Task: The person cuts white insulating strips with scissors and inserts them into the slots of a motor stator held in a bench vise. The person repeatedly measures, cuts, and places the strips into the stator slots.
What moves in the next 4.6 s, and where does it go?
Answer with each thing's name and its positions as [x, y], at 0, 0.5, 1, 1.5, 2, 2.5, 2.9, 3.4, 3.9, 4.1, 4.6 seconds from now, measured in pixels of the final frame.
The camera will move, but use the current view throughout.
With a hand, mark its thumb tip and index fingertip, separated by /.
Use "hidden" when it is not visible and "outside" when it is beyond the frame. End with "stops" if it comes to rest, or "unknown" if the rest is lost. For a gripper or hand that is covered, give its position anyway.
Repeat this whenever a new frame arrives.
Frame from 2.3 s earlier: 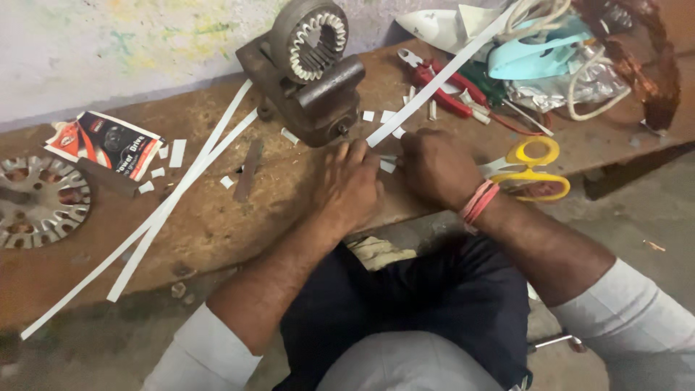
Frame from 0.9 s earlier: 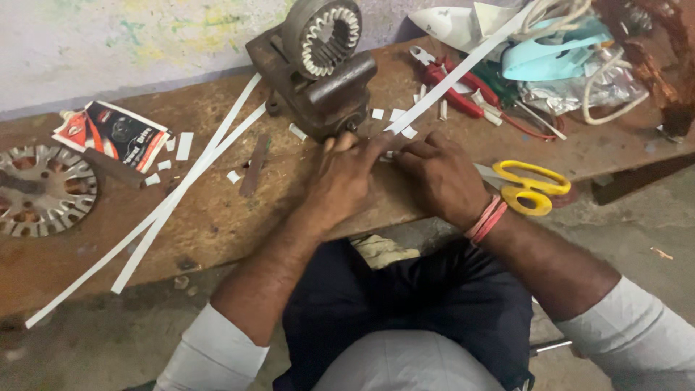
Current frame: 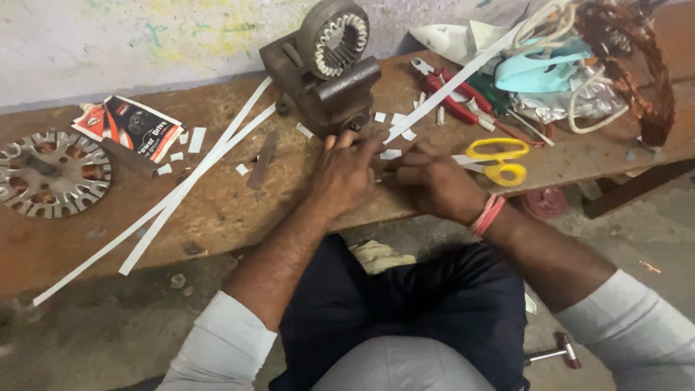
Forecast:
small white insulating paper piece: [391, 154] [391, 154] [377, 142] [378, 138] [377, 145] [372, 147] [368, 134] [364, 49] [353, 41] [351, 44] hidden
left hand: [363, 174]/[385, 132] [357, 156]/[371, 121] [365, 142]/[370, 125] [367, 143]/[364, 122] [367, 149]/[366, 142] [362, 153]/[362, 148] [363, 137]/[360, 132] [318, 33]/[322, 21] [325, 38]/[339, 39] [324, 35]/[345, 33] [331, 39]/[348, 38]
right hand: [406, 192]/[388, 179] [407, 157]/[402, 142] [394, 154]/[389, 143] [381, 158]/[388, 147] [384, 165]/[378, 139] [384, 165]/[374, 145] [386, 147]/[382, 135] [369, 67]/[378, 61] [367, 64]/[375, 60] [368, 63]/[374, 62] [363, 71]/[360, 63]

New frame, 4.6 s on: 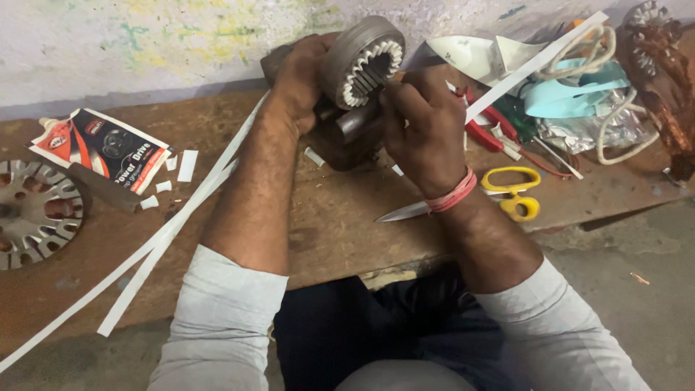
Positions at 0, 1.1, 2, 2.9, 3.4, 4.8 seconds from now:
left hand: [345, 52]/[364, 52] [339, 47]/[360, 52] [328, 47]/[341, 42] [341, 49]/[353, 50] [339, 47]/[353, 46] [339, 43]/[361, 60]
right hand: [387, 97]/[386, 90] [399, 92]/[419, 80] [391, 79]/[415, 80] [393, 81]/[405, 83] [390, 80]/[404, 82] [390, 87]/[407, 94]

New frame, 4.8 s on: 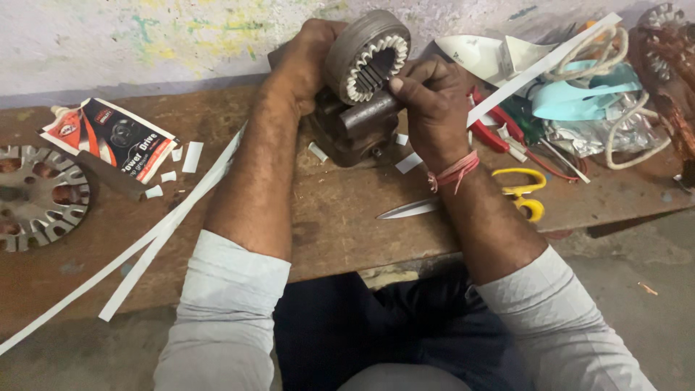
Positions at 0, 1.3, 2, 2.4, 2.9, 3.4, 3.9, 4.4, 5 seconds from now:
red-handled cutting pliers: [491, 123] [491, 123] [491, 123] [491, 123] [474, 103] [464, 108] [464, 146] stops
long white insulating strip: [513, 86] [513, 86] [513, 86] [513, 86] [513, 86] [496, 92] [516, 91] [506, 81] [511, 64]
left hand: [346, 39]/[368, 57] [348, 38]/[370, 46] [357, 55]/[374, 39] outside/[320, 10] outside/[300, 8] [297, 1]/[303, 18] outside/[305, 7] stops
right hand: [396, 84]/[413, 91] [413, 87]/[411, 89] [405, 89]/[415, 90] [434, 71]/[438, 68] [485, 135]/[491, 122] [467, 120]/[476, 113] [461, 125]/[466, 124] [475, 122]/[465, 104] [470, 111]/[462, 98]

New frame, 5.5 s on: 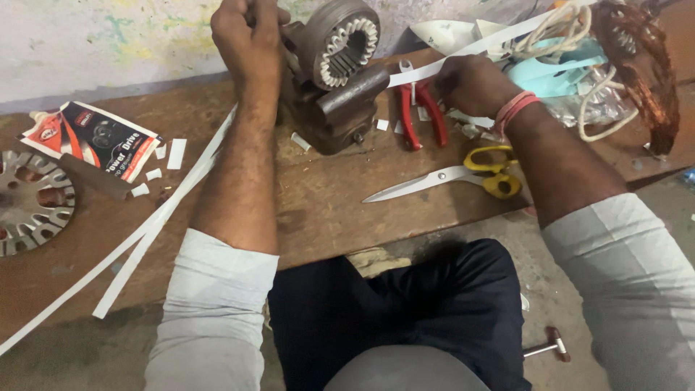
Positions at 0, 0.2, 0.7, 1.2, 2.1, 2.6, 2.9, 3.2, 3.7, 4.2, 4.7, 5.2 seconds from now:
yellow-handled scissors: [451, 175] [451, 175] [451, 175] [451, 175] [449, 172] [509, 133] [492, 120] [471, 98] [470, 101] [455, 103] [447, 98] [446, 100]
long white insulating strip: [480, 47] [478, 47] [478, 46] [498, 35] stops
wide white insulating paper piece: hidden hidden [467, 125] [448, 61] [452, 108] [453, 59] [412, 56] [428, 41] [424, 40] [406, 37] [402, 37] [401, 39]
left hand: outside/[271, 8] outside/[273, 10] outside/[270, 6] [363, 32]/[355, 29] [439, 112]/[437, 112] [420, 67]/[427, 54] [409, 85]/[428, 70] [427, 83]/[425, 81] [437, 67]/[421, 31] [432, 35]/[433, 29] [429, 36]/[428, 28] [427, 37]/[428, 28]
right hand: [445, 96]/[443, 87] [449, 96]/[444, 85] [450, 98]/[444, 91] [487, 41]/[493, 25] [494, 186]/[470, 155] [531, 177]/[526, 138] [522, 175]/[508, 126] [479, 175]/[462, 117] [478, 176]/[453, 120] [453, 192]/[442, 126] [443, 188]/[441, 124] [443, 185]/[440, 130]

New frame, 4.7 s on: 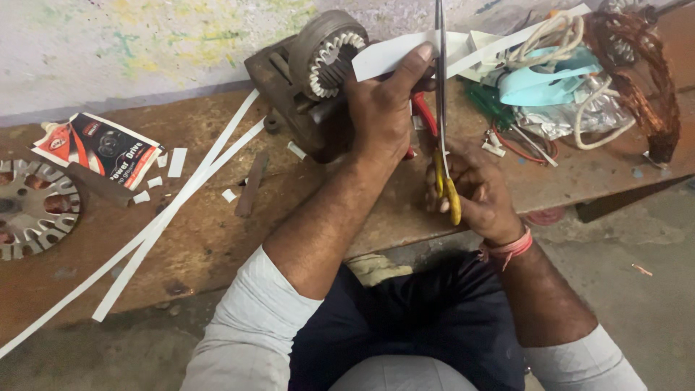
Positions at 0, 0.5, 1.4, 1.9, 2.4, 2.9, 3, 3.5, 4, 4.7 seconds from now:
yellow-handled scissors: [442, 114] [441, 115] [456, 120] [442, 119] [439, 117] [439, 116] [440, 117] [440, 116] [448, 114] [437, 116]
wide white insulating paper piece: [397, 54] [396, 55] [432, 18] [424, 20] [420, 23] [420, 22] [419, 21] [420, 20] [438, 32] [418, 41]
left hand: [423, 53]/[423, 44] [422, 54]/[423, 45] [431, 24]/[424, 28] [428, 39]/[424, 23] [422, 42]/outside [423, 42]/outside [423, 42]/[421, 4] [423, 42]/outside [439, 64]/outside [420, 40]/[414, 1]
right hand: [440, 201]/[438, 137] [441, 198]/[437, 143] [463, 213]/[445, 145] [445, 207]/[436, 145] [442, 205]/[431, 143] [442, 206]/[432, 143] [441, 209]/[430, 144] [443, 202]/[436, 144] stops

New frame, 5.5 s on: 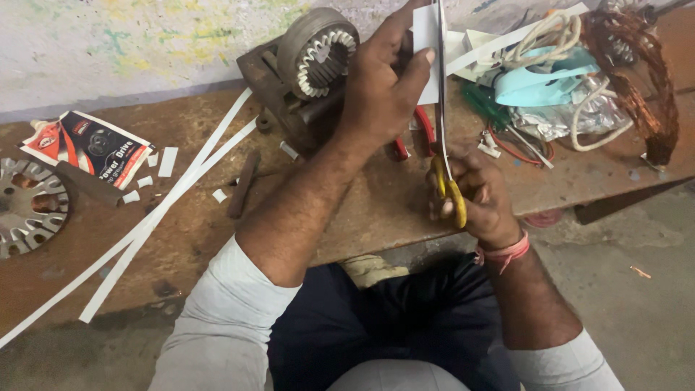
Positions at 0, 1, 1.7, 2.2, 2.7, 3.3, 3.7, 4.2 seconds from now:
yellow-handled scissors: [442, 115] [460, 112] [462, 162] [457, 159] stops
wide white insulating paper piece: [428, 52] [421, 58] [438, 85] [472, 136] [422, 129] [354, 83] [349, 86] [349, 87]
left hand: [430, 54]/[426, 6] [424, 59]/outside [429, 65]/[428, 55] [459, 117]/[460, 105] unknown
right hand: [444, 206]/[435, 147] [454, 203]/[449, 179] [499, 197]/[493, 182] [469, 146]/[481, 123] [433, 135]/[439, 126] [353, 92]/[361, 72] [343, 105]/[357, 82] [335, 107]/[360, 80]

